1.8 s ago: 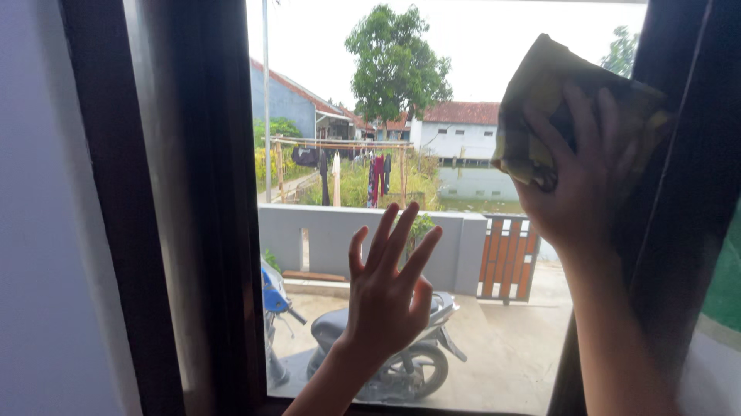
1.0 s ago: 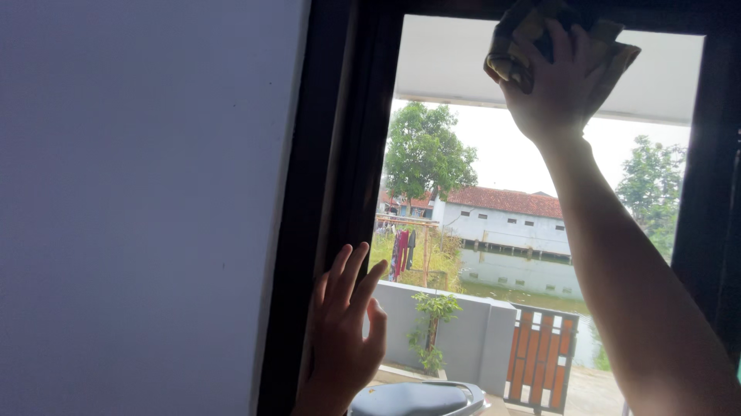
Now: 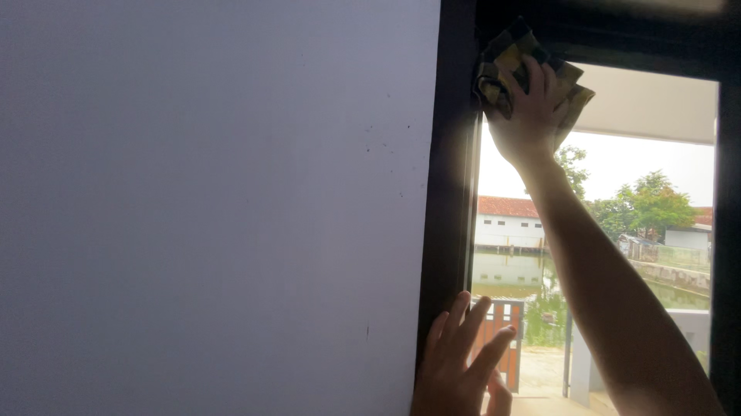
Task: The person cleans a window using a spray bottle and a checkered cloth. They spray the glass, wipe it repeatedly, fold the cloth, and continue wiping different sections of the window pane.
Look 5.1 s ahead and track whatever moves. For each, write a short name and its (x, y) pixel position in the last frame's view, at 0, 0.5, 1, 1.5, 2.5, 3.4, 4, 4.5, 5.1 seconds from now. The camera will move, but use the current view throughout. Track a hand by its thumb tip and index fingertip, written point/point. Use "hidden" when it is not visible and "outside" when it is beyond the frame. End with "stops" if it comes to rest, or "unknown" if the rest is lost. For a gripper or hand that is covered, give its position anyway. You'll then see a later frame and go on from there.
yellow and dark checkered cloth: (530, 83) (515, 333) (614, 339) (571, 376) (535, 388) (580, 336) (550, 384) (533, 396) (560, 413)
left hand: (488, 370)/(504, 336) outside/(512, 397) outside outside outside outside outside outside outside
right hand: (482, 110)/(498, 73) (496, 364)/(478, 320) (549, 373)/(560, 329) outside/(529, 384) outside/(511, 390) (532, 378)/(538, 345) outside/(518, 386) outside/(495, 401) outside/(529, 406)

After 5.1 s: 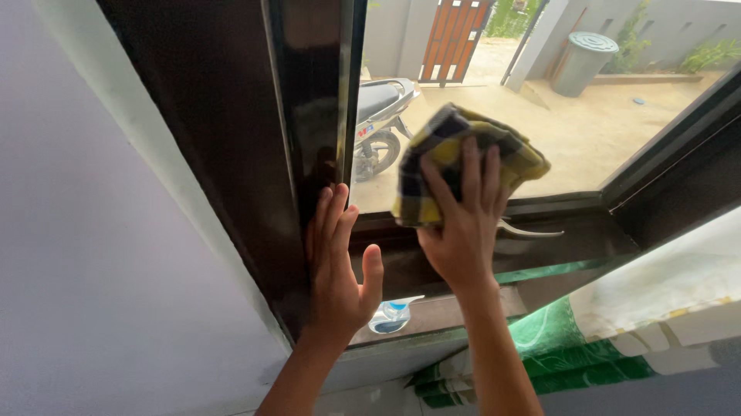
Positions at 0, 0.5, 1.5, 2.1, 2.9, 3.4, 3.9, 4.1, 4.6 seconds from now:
yellow and dark checkered cloth: (465, 164) (436, 245) outside outside outside (555, 142) (678, 30) (514, 106) (519, 84)
left hand: (373, 244)/(351, 205) (369, 289)/(359, 254) outside outside outside (340, 363)/(338, 319) (365, 288)/(328, 235) (368, 276)/(338, 231) (374, 265)/(344, 221)
right hand: (426, 208)/(432, 157) (409, 285)/(426, 243) outside outside outside (532, 186)/(560, 124) (482, 101)/outside (421, 188)/(455, 111) (438, 171)/(466, 98)

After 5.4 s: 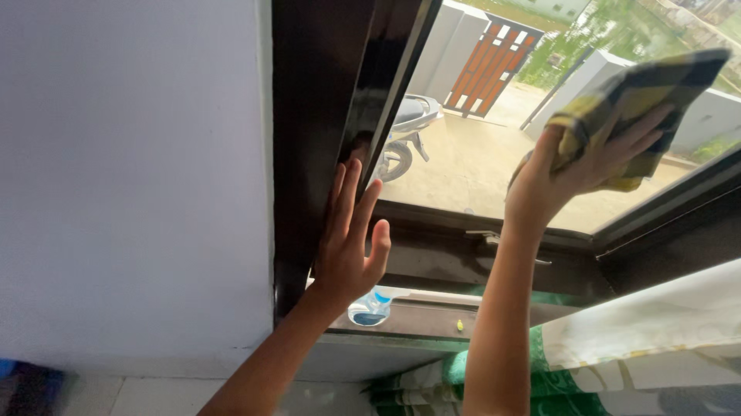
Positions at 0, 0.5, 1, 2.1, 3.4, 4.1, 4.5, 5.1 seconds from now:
yellow and dark checkered cloth: (628, 121) (552, 138) (548, 145) (527, 161) (731, 123) outside (717, 166) outside
left hand: (381, 223)/(377, 179) (351, 222)/(347, 175) (357, 222)/(362, 175) (378, 228)/(378, 181) (480, 189)/(489, 133) (490, 187)/(498, 135) (488, 185)/(502, 134) (508, 185)/(534, 121)
right hand: (548, 122)/(616, 99) (491, 144)/(556, 122) (483, 160)/(526, 124) (476, 189)/(487, 147) (634, 148)/(671, 109) (663, 126)/(693, 90) (639, 182)/(671, 149) (677, 145)/(725, 113)

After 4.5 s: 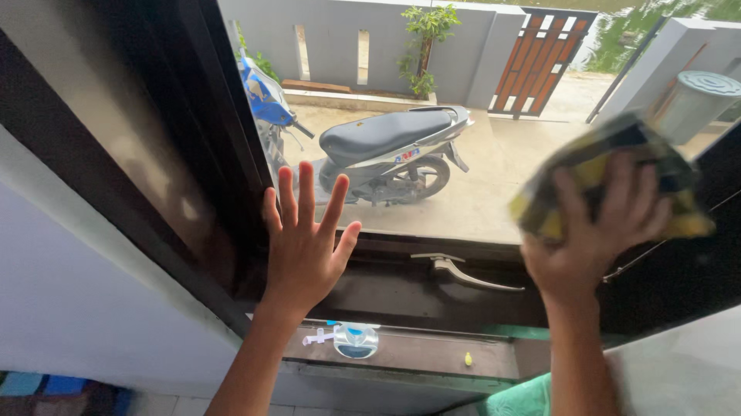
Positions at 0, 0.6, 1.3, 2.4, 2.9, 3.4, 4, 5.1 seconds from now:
yellow and dark checkered cloth: (611, 183) (660, 141) hidden hidden hidden hidden hidden (430, 157)
left hand: (358, 227)/(342, 176) (360, 230)/(346, 166) outside unknown
right hand: (531, 207)/(550, 168) (557, 162)/(601, 119) unknown

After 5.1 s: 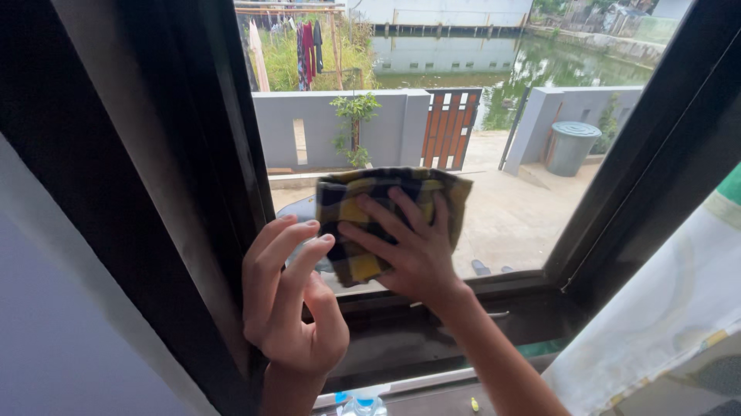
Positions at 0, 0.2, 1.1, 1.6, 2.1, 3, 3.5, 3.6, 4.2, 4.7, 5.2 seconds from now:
yellow and dark checkered cloth: (388, 222) (535, 203) (481, 258) (479, 251) (483, 283) (420, 302) (397, 296) (442, 284) outside outside outside
left hand: (305, 277)/(323, 242) (292, 327)/(310, 299) (266, 407)/(279, 389) (295, 393)/(301, 359) (309, 386)/(279, 334) (302, 398)/(285, 345) (298, 398)/(281, 347) (297, 397)/(280, 346) outside outside outside
right hand: (376, 257)/(352, 226) (480, 215)/(512, 187) (428, 274)/(455, 249) (426, 263)/(444, 235) (430, 295)/(466, 269) (389, 333)/(395, 296) (371, 329)/(370, 295) (397, 299)/(417, 278) outside outside outside

